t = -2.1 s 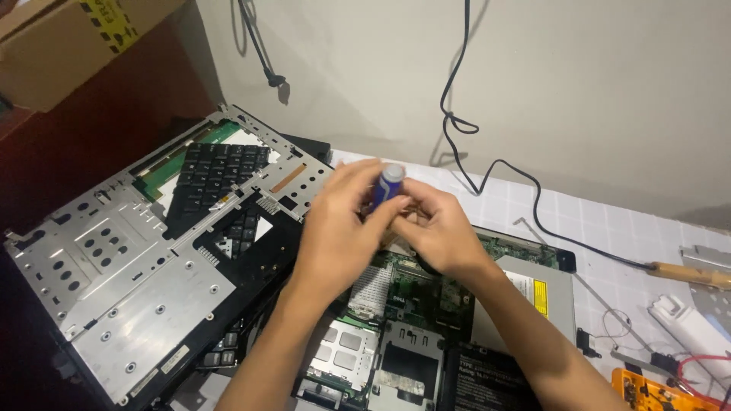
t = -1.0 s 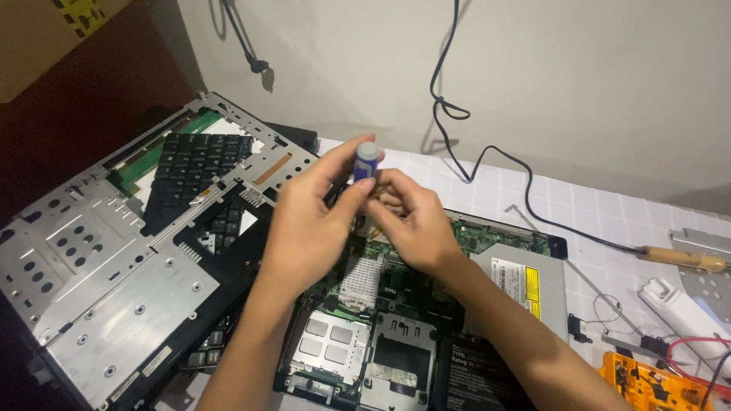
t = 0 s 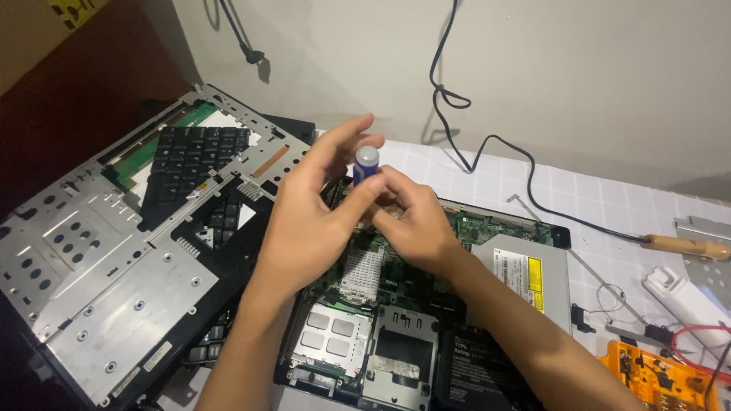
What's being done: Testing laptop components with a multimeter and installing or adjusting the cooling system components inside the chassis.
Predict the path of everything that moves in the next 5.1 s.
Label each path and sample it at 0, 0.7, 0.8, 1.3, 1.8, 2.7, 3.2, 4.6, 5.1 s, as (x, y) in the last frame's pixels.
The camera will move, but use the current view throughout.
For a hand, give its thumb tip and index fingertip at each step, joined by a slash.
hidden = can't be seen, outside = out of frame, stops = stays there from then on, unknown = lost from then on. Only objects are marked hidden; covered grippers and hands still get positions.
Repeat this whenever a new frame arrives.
blue and gray screwdriver: (364, 183) (365, 179) (369, 175) (366, 171) (360, 179) (357, 163) (356, 159) (367, 155) (366, 167)
left hand: (378, 178)/(372, 118) (393, 187)/(367, 141) (374, 183)/(368, 132) (369, 177)/(369, 131) (387, 183)/(353, 157) (375, 165)/(352, 135) (366, 154)/(341, 124) (378, 157)/(360, 126) (397, 167)/(362, 146)
right hand: (361, 200)/(354, 196) (361, 200)/(361, 189) (375, 192)/(362, 189) (367, 191)/(353, 185) (358, 202)/(352, 185) (356, 197)/(351, 178) (368, 189)/(357, 171) (366, 169)/(368, 170) (356, 188)/(351, 191)

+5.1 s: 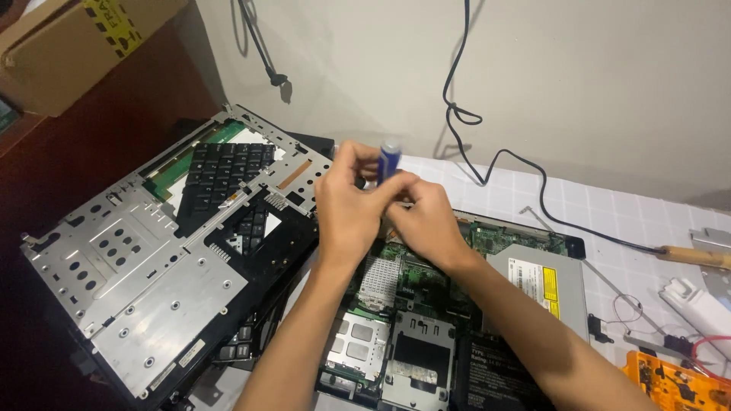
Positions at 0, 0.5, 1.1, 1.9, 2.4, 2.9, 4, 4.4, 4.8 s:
left hand: (416, 178)/(384, 159) (397, 172)/(382, 146) (393, 166)/(395, 143) (410, 181)/(388, 149) (420, 185)/(388, 145) (398, 178)/(391, 144) (394, 172)/(392, 139) (411, 181)/(401, 154) (415, 178)/(398, 154)
right hand: (376, 199)/(372, 201) (373, 191)/(380, 168) (382, 182)/(371, 179) (387, 197)/(375, 187) (375, 201)/(370, 197) (389, 189)/(371, 185) (389, 187)/(377, 181) (388, 200)/(373, 194) (380, 200)/(370, 191)

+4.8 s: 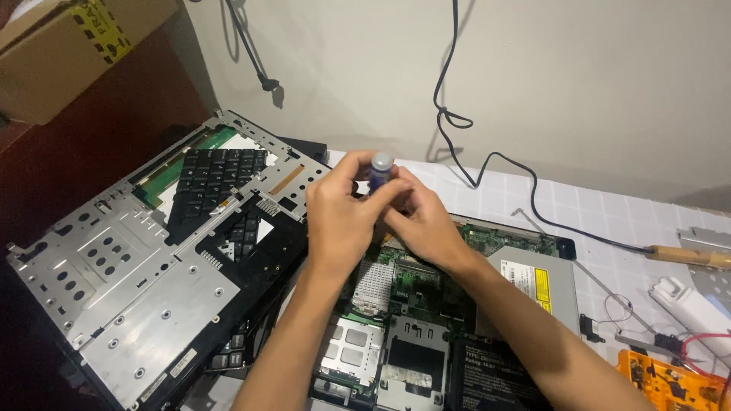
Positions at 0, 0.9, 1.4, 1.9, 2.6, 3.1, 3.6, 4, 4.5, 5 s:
blue and gray screwdriver: (378, 186) (377, 186) (378, 176) (385, 180) (381, 191) (385, 186) (484, 177) (504, 203) (499, 212) (505, 215)
left hand: (407, 183)/(391, 159) (405, 187)/(387, 143) (397, 183)/(386, 140) (396, 184)/(389, 152) (412, 193)/(389, 152) (415, 189)/(384, 154) (406, 262)/(406, 225) (407, 254)/(406, 214) (409, 248)/(405, 222) (411, 253)/(408, 224)
right hand: (373, 205)/(363, 195) (371, 197)/(363, 187) (381, 196)/(367, 192) (385, 193)/(372, 193) (371, 205)/(363, 197) (377, 206)/(372, 182) (480, 186)/(465, 191) (494, 196)/(478, 218) (484, 199)/(474, 221) (483, 203)/(480, 226)

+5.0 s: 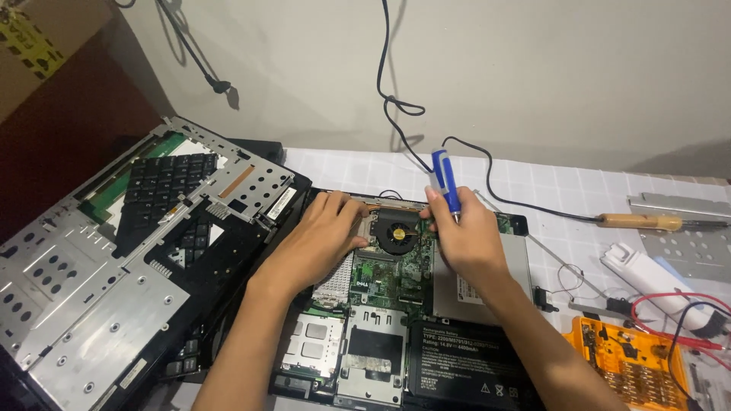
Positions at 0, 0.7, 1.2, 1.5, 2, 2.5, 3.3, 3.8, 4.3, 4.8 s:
left hand: (365, 244)/(362, 215) (364, 242)/(365, 216) (361, 242)/(364, 215) (360, 239)/(362, 218) (361, 241)/(363, 217) (361, 245)/(364, 220) (372, 231)/(369, 224) stops
right hand: (429, 188)/(431, 211) (417, 210)/(436, 218) (416, 195)/(424, 210) (417, 201)/(430, 215) (424, 200)/(437, 215) (427, 206)/(438, 220) (424, 214)/(441, 219) (423, 227)/(437, 224) (425, 216)/(438, 220) (427, 208)/(439, 218)

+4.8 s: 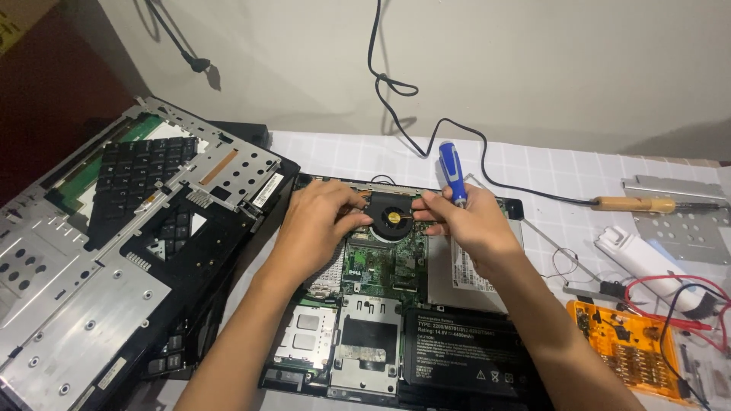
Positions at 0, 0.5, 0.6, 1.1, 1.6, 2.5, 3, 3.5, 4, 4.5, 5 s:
blue and gray screwdriver: (456, 187) (422, 189) (418, 191) (420, 190) (430, 188) (428, 187) (430, 187) (430, 185) (429, 185) (574, 201) (631, 297)
left hand: (366, 221)/(364, 208) (379, 218)/(380, 196) (378, 216)/(379, 193) (384, 206)/(385, 185) (384, 208)/(384, 178) (381, 211)/(385, 178) (383, 215)/(389, 180) (382, 214)/(388, 180) (383, 216)/(386, 184) (382, 219)/(386, 192) (383, 217)/(386, 194)
right hand: (424, 191)/(436, 201) (387, 221)/(407, 207) (386, 221)/(409, 212) (386, 215)/(403, 208) (401, 203)/(425, 214) (406, 202)/(422, 208) (408, 203)/(424, 207) (408, 203)/(421, 205) (406, 205)/(422, 206) (528, 224)/(550, 228) (605, 312)/(621, 327)

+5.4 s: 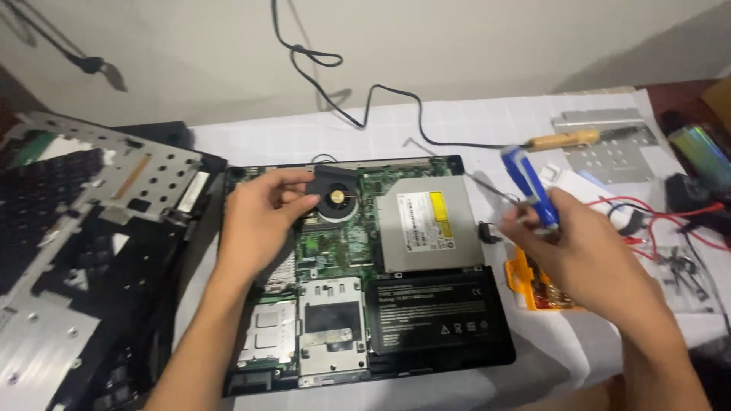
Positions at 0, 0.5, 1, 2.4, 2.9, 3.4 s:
blue and gray screwdriver: (539, 202) (388, 152) (382, 168) (354, 186) stops
left hand: (316, 200)/(312, 178) (303, 191)/(304, 173) stops
right hand: (501, 220)/(517, 237) (368, 173)/(380, 175) (369, 189)/(381, 189) (362, 198)/(360, 185) (360, 204)/(366, 200) (360, 206)/(370, 204)

